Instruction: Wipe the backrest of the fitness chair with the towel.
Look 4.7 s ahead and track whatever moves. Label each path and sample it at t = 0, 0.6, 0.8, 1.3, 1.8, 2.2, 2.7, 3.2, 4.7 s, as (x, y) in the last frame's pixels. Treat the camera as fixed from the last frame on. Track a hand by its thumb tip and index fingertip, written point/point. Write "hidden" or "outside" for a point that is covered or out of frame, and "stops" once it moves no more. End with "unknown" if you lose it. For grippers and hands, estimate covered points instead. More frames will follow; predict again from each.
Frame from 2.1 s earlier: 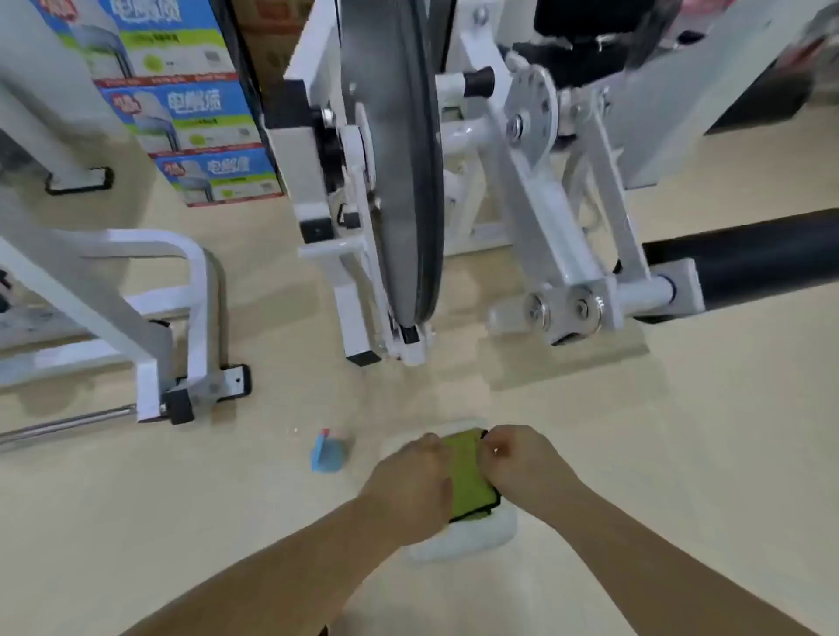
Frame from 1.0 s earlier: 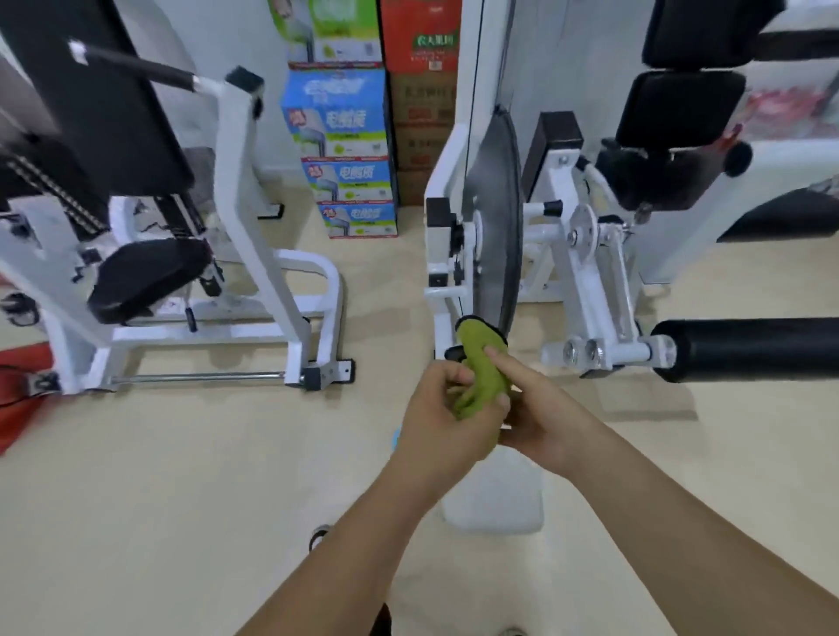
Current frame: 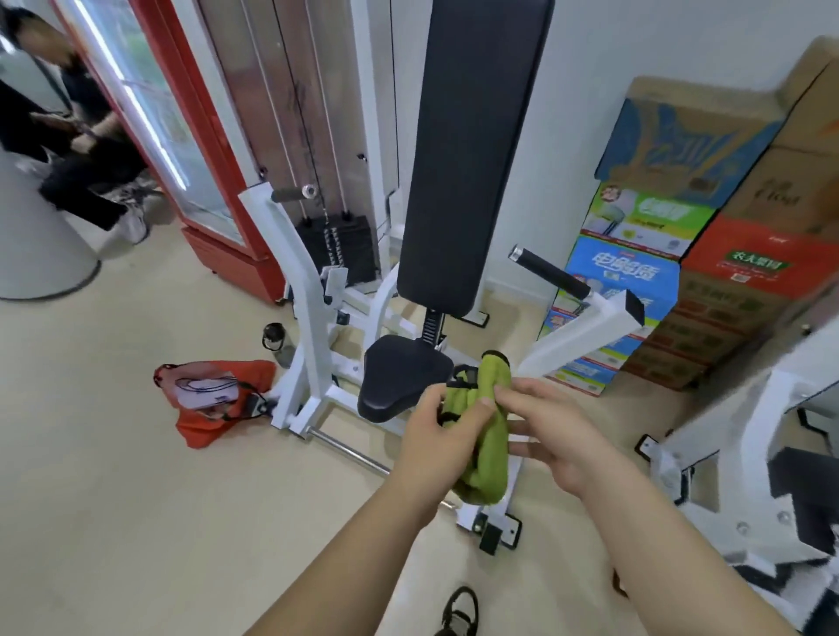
green towel with black trim: (482, 430) (427, 199) (425, 156) outside outside outside outside (489, 101) outside
left hand: (490, 402)/(476, 401) (418, 177)/(414, 189) (422, 132)/(417, 142) outside (480, 17)/outside (452, 0)/outside outside (481, 119)/(501, 109) outside
right hand: (492, 391)/(489, 387) (428, 167)/(433, 171) (443, 116)/(448, 120) outside outside outside outside outside outside/(535, 3)

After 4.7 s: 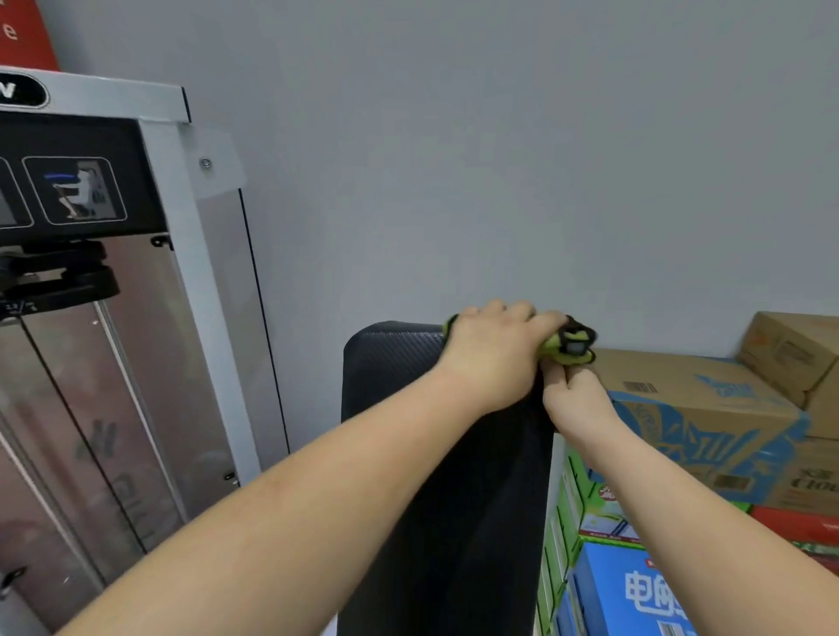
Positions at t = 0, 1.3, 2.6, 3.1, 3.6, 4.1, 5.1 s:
green towel with black trim: (561, 342) (510, 358) (439, 430) (397, 507) (383, 393) (322, 462) (338, 406)
left hand: (527, 348)/(554, 308) (488, 407)/(512, 363) (405, 461)/(447, 433) (381, 554)/(402, 521) (361, 443)/(372, 391) (308, 491)/(304, 442) (336, 422)/(331, 386)
right hand: (547, 359)/(532, 369) (544, 358)/(526, 341) (495, 449)/(516, 391) (415, 437)/(435, 327) (412, 441)/(433, 328) (349, 427)/(395, 309) (351, 466)/(365, 330)

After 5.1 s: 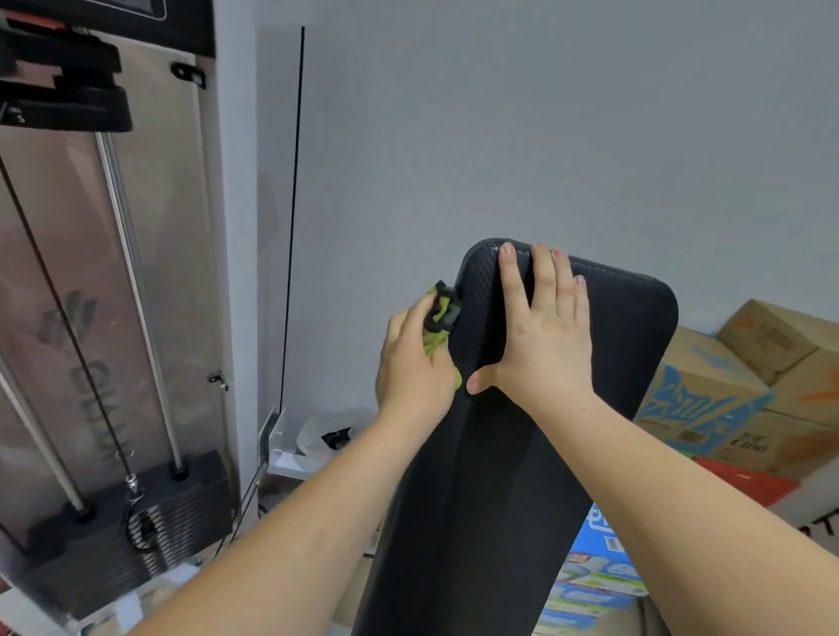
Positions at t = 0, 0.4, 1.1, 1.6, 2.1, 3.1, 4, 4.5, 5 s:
green towel with black trim: (440, 321) (381, 557) (389, 483) (385, 555) (649, 511) (685, 354) (606, 546) (510, 346) (565, 423)
left hand: (436, 338)/(433, 298) (374, 547)/(374, 518) (387, 489)/(386, 451) (382, 543)/(382, 521) (646, 504)/(676, 470) (582, 428)/(623, 336) (655, 601)/(596, 468) (506, 388)/(522, 335) (532, 446)/(571, 421)
right hand: (460, 385)/(515, 241) (460, 386)/(516, 247) (459, 514)/(479, 408) (443, 505)/(476, 405) (648, 452)/(636, 448) (693, 333)/(664, 335) (613, 491)/(560, 499) (607, 482)/(615, 454) (599, 537)/(591, 517)

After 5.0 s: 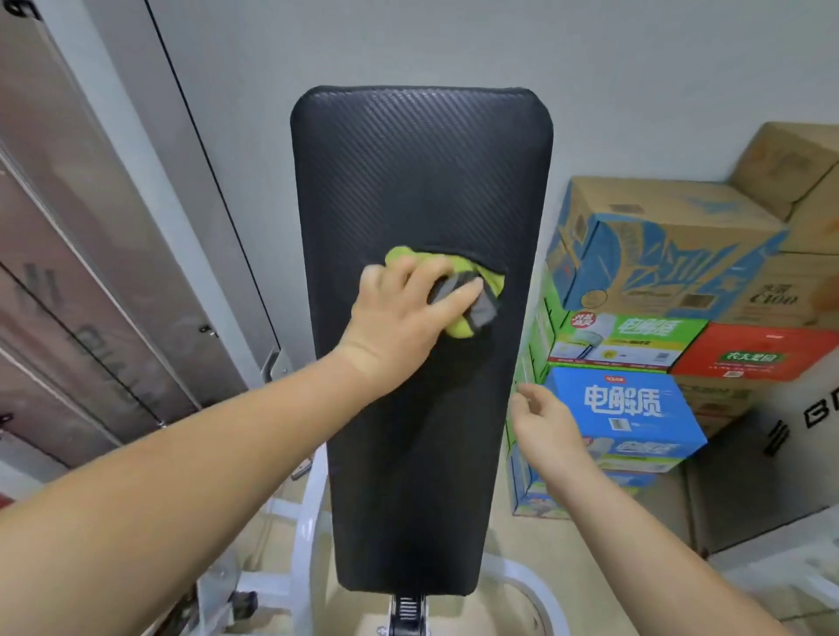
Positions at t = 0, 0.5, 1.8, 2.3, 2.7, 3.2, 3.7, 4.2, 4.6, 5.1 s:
green towel with black trim: (452, 286) (394, 513) (413, 504) (494, 474) (434, 504) (392, 587) (418, 568) (457, 585) (368, 551) (312, 454)
left hand: (422, 315)/(458, 282) (385, 540)/(425, 513) (405, 527)/(424, 496) (494, 498)/(509, 475) (418, 516)/(439, 504) (374, 599)/(398, 596) (401, 576)/(424, 569) (444, 605)/(468, 600) (361, 569)/(365, 547) (314, 466)/(301, 437)
right hand: (518, 398)/(521, 383) (511, 496)/(514, 472) (484, 502)/(499, 470) (485, 494)/(492, 465) (489, 554)/(481, 539) (475, 556)/(493, 522) (485, 562)/(478, 534) (502, 588)/(490, 588) (464, 582)/(470, 601) (379, 527)/(385, 476)

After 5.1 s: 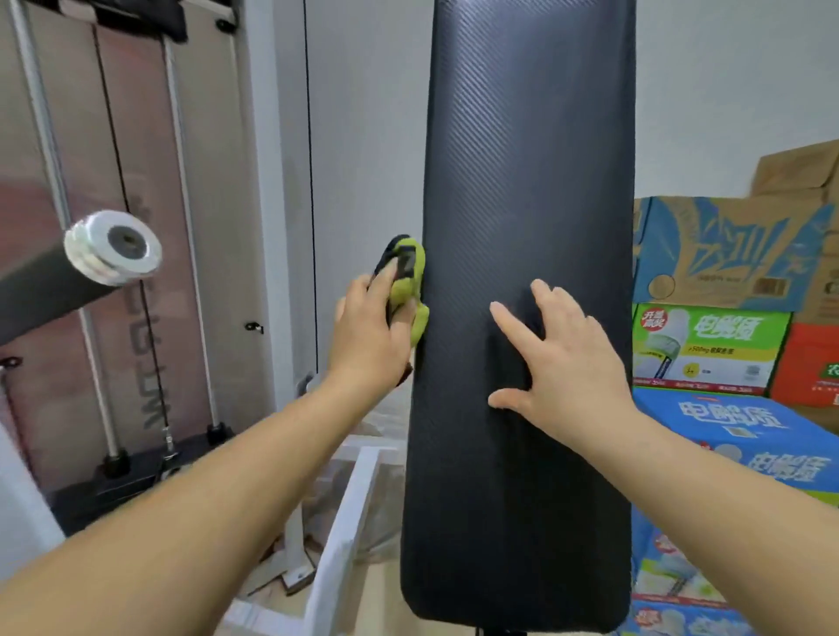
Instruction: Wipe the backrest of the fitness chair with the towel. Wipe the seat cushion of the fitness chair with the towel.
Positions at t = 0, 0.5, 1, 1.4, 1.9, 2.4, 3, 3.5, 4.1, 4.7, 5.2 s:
green towel with black trim: (405, 288) (412, 411) (485, 418) (509, 306) (655, 215) (628, 332) (591, 632) outside outside outside outside
left hand: (406, 302)/(395, 266) (430, 430)/(402, 399) (489, 392)/(497, 389) (497, 372)/(526, 357) (556, 330)/(557, 259) (565, 328)/(572, 252) (472, 609)/(489, 540) outside/(508, 622) outside outside outside
right hand: (486, 392)/(499, 300) (481, 375)/(495, 287) (495, 423)/(474, 397) (506, 317)/(499, 287) (628, 230)/(675, 193) (629, 315)/(642, 311) (566, 623)/(560, 614) outside outside outside outside

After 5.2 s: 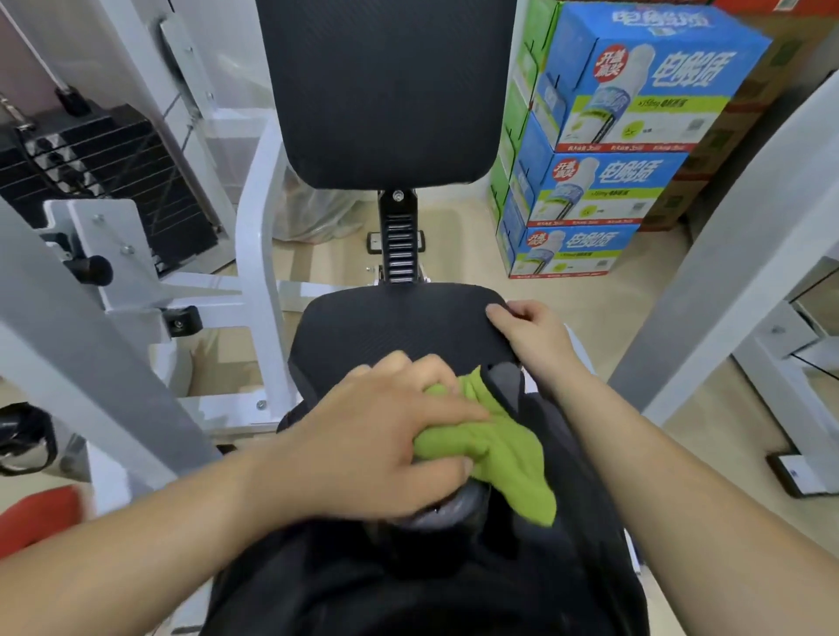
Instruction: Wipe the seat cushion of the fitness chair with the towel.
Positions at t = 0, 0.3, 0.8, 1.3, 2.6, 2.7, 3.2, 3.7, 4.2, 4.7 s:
green towel with black trim: (492, 439) (495, 493) (487, 441) (477, 277) (532, 488) (514, 499) (511, 307) (430, 231) (388, 272) (434, 279)
left hand: (465, 463)/(494, 420) (467, 514)/(504, 468) (462, 458)/(492, 417) (464, 284)/(469, 272) (516, 482)/(539, 454) (523, 446)/(535, 432) (505, 317)/(505, 289) (391, 240)/(416, 222) (373, 265)/(378, 252) (439, 296)/(441, 282)
right hand: (490, 306)/(491, 320) (495, 305)/(492, 318) (502, 314)/(497, 321) (516, 300)/(508, 321) (497, 295)/(487, 312) (511, 308)/(501, 317) (540, 295)/(529, 303) (450, 293)/(458, 300) (463, 283)/(464, 291) (486, 289)/(478, 301)

